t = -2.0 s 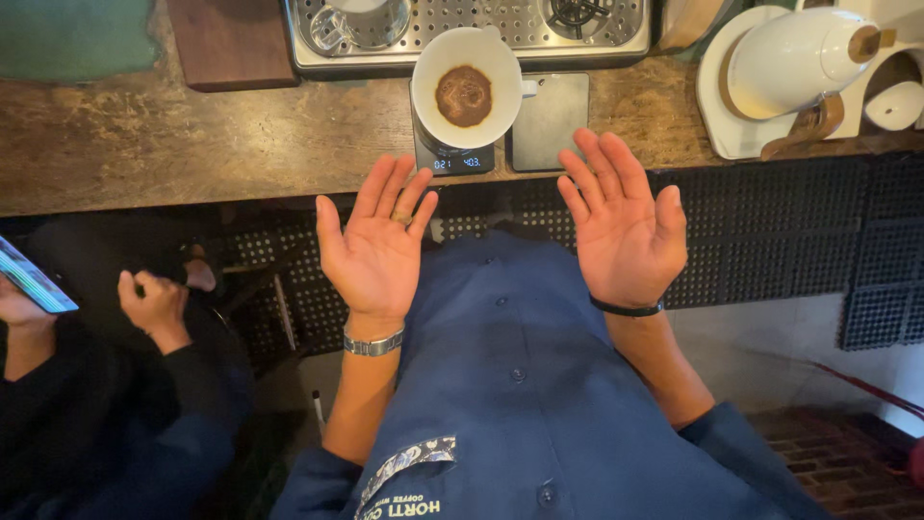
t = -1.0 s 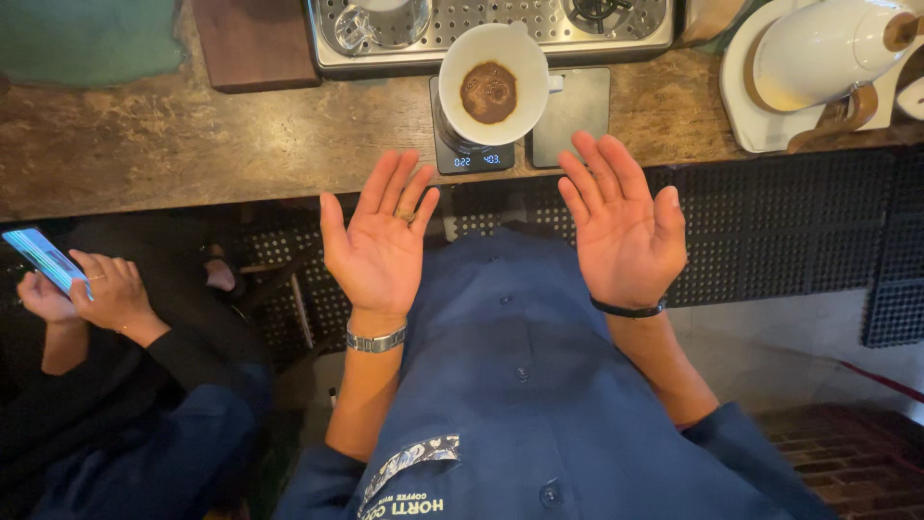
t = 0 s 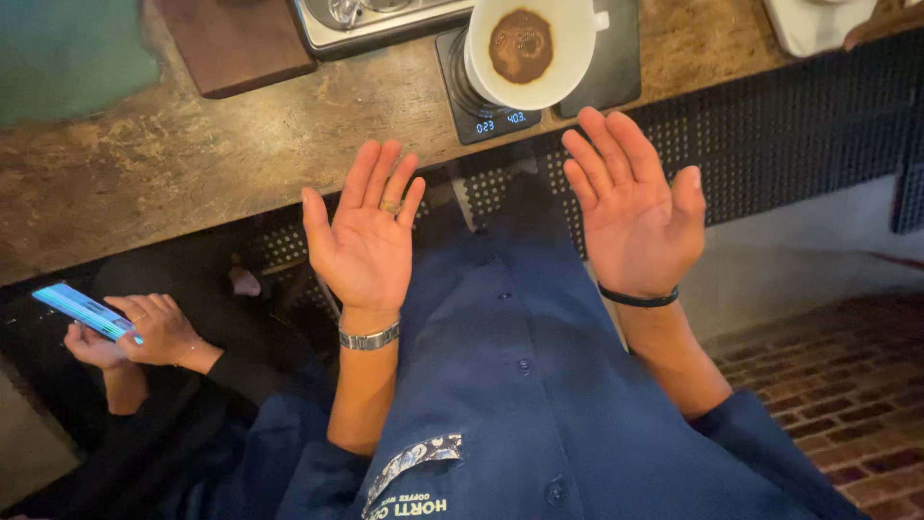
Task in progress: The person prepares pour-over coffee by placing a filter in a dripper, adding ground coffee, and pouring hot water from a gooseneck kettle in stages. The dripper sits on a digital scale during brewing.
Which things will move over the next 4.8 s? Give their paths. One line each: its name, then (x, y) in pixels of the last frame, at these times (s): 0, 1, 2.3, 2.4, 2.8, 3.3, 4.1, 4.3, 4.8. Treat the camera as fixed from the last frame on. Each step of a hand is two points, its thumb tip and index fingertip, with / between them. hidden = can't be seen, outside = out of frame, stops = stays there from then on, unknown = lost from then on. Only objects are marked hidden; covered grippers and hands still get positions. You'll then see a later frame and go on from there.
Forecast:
white gooseneck kettle with wooden handle: outside outside outside outside outside outside outside (878, 102) (751, 170)
left hand: (302, 193)/(375, 144) (289, 187)/(359, 145) (371, 194)/(418, 129) (391, 196)/(426, 132) (483, 209)/(511, 143) (493, 230)/(517, 157) (399, 131)/(426, 81) (377, 106)/(413, 63) (381, 74)/(430, 40)
right hand: (703, 170)/(618, 117) (685, 169)/(606, 116) outside outside outside/(888, 6) outside outside outside/(921, 220) (843, 248)/(805, 285)

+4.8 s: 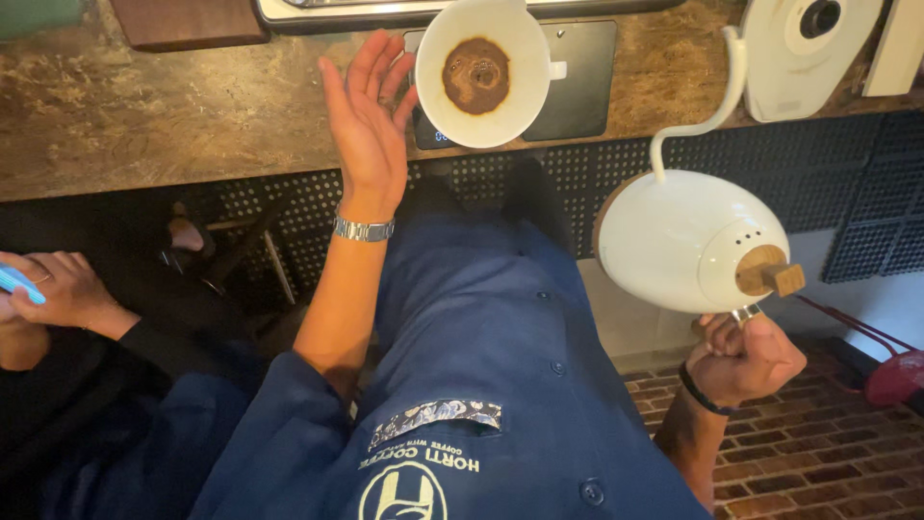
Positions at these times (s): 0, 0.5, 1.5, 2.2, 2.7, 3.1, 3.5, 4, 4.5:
white gooseneck kettle with wooden handle: (692, 241) (659, 238) (640, 223) stops
left hand: (321, 68)/(385, 34) (314, 69)/(371, 31) (291, 63)/(359, 25) (291, 64)/(361, 29) stops
right hand: (762, 327)/(724, 352) (747, 316)/(732, 344) (727, 289)/(708, 304) (728, 288)/(709, 304) (724, 290)/(706, 302) (725, 288)/(705, 294) (721, 283)/(708, 302) (724, 279)/(707, 288) (725, 281)/(708, 282)

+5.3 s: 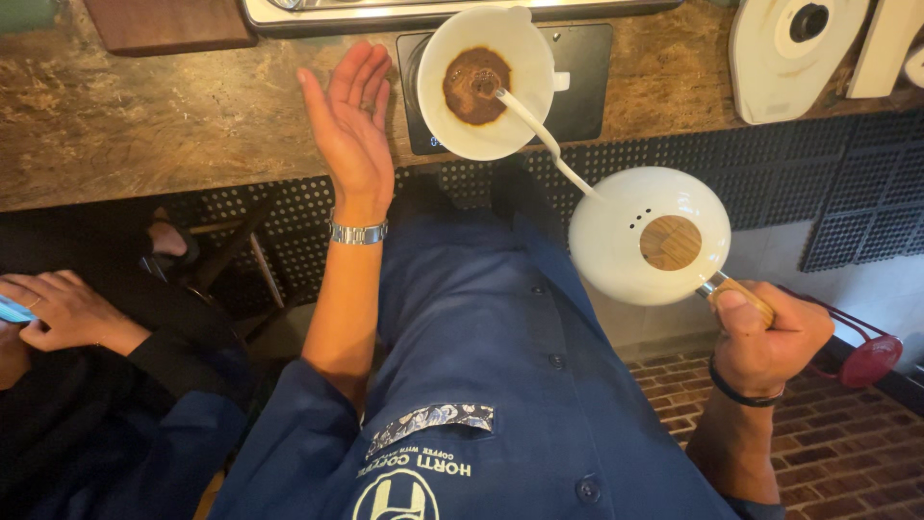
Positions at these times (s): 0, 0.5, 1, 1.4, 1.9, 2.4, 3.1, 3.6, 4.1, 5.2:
white gooseneck kettle with wooden handle: (650, 235) (646, 238) (646, 239) (646, 241) (646, 251) (654, 250) (648, 241) (653, 257) (664, 243) (650, 251)
left hand: (299, 81)/(366, 43) (299, 81)/(366, 43) (300, 81)/(367, 44) (298, 82)/(365, 44) (295, 82)/(364, 44) (288, 82)/(356, 43) (276, 91)/(343, 45) (277, 91)/(345, 45) (269, 95)/(335, 44) (263, 103)/(328, 49)
right hand: (733, 296)/(719, 305) (727, 294)/(717, 304) (725, 296)/(726, 322) (728, 298)/(727, 324) (726, 309)/(720, 318) (733, 308)/(724, 312) (735, 303)/(721, 305) (733, 314)/(721, 306) (753, 307)/(731, 321) (730, 309)/(721, 309)

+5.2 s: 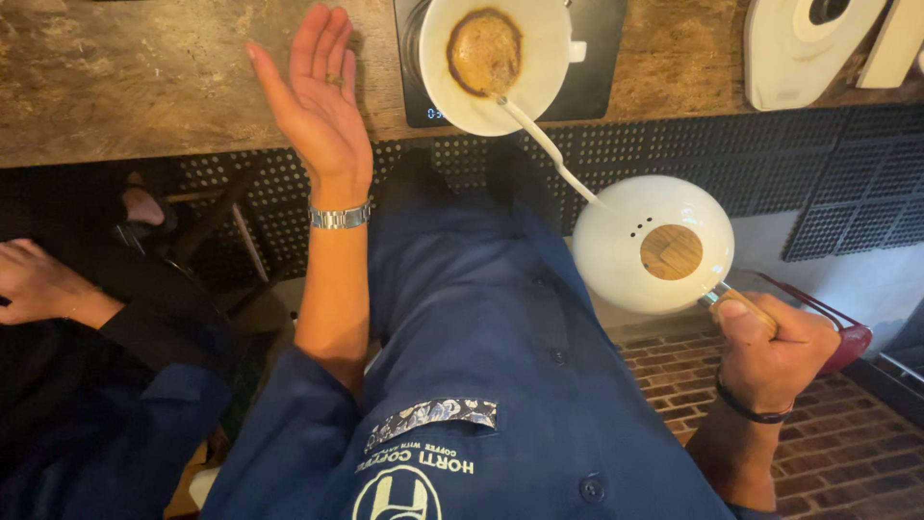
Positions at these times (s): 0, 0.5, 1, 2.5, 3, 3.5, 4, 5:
white gooseneck kettle with wooden handle: (654, 244) (669, 240) (671, 220) (670, 224) (650, 229) (662, 246) (671, 226) (677, 247)
left hand: (250, 62)/(324, 7) (253, 61)/(329, 7) (233, 63)/(306, 4) (226, 67)/outside (222, 69)/(294, 1) (228, 64)/(302, 0) (216, 57)/outside (227, 62)/outside
right hand: (734, 307)/(723, 307) (754, 310)/(731, 316) (765, 299)/(738, 306) (761, 301)/(735, 303) (739, 299)/(726, 289) (746, 314)/(731, 305) (764, 306)/(743, 298) (763, 321)/(746, 308)

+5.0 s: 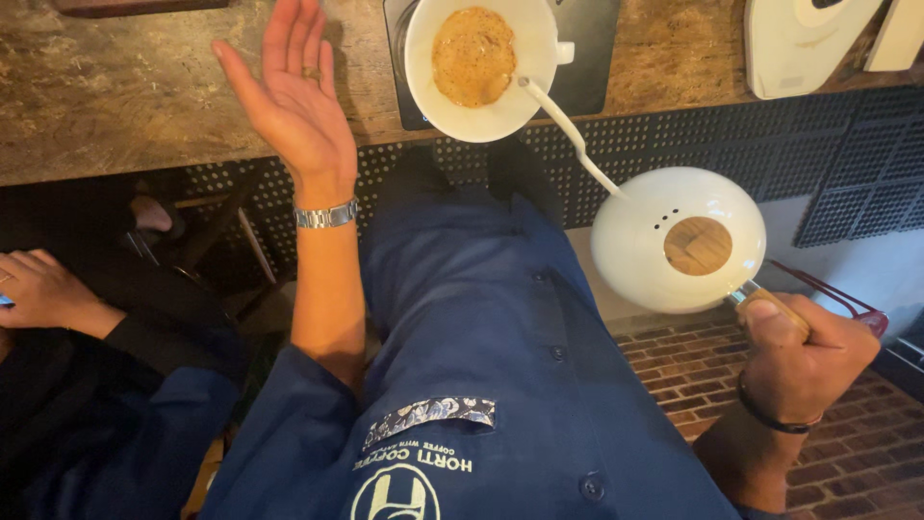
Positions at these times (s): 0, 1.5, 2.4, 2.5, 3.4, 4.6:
white gooseneck kettle with wooden handle: (677, 240) (674, 240) (655, 212) (652, 222) (668, 213) (664, 214)
left hand: (217, 66)/outside (212, 73)/outside (187, 89)/(258, 16) (191, 89)/(256, 8) (194, 83)/(264, 5) (198, 85)/(267, 5)
right hand: (766, 313)/(749, 300) (761, 308)/(741, 307) (747, 278)/(735, 265) (742, 287)/(734, 273) (762, 292)/(739, 284) (766, 289)/(743, 279)

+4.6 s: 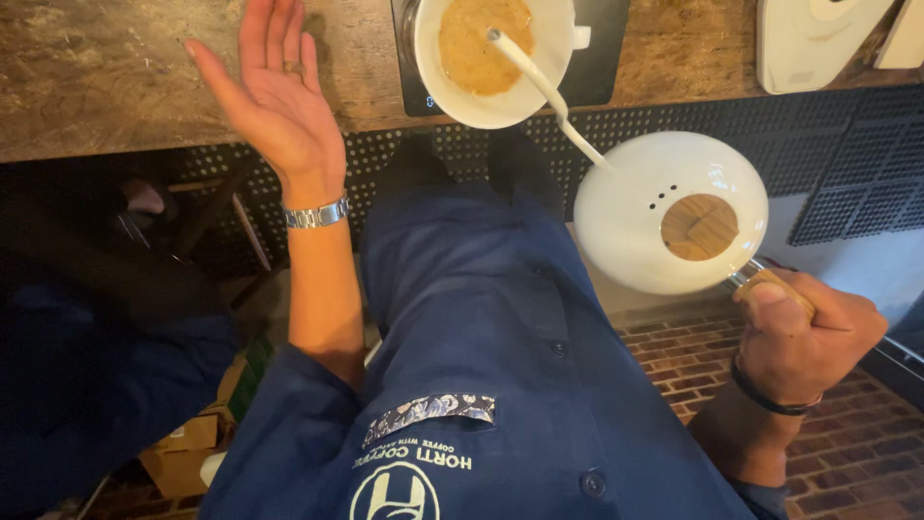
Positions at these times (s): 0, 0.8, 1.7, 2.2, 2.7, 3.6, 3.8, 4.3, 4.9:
white gooseneck kettle with wooden handle: (670, 212) (682, 223) (658, 219) (681, 232) (672, 208) (691, 232) (692, 214) (672, 225) (691, 209)
left hand: (190, 68)/outside (193, 58)/outside (186, 66)/outside (204, 62)/outside (198, 65)/outside (217, 53)/outside stops
right hand: (772, 291)/(748, 281) (775, 297)/(749, 300) (754, 288)/(740, 278) (775, 299)/(758, 291) (770, 283)/(752, 271) (784, 304)/(766, 293) (788, 298)/(760, 292) (760, 293)/(747, 287) (789, 290)/(764, 282)

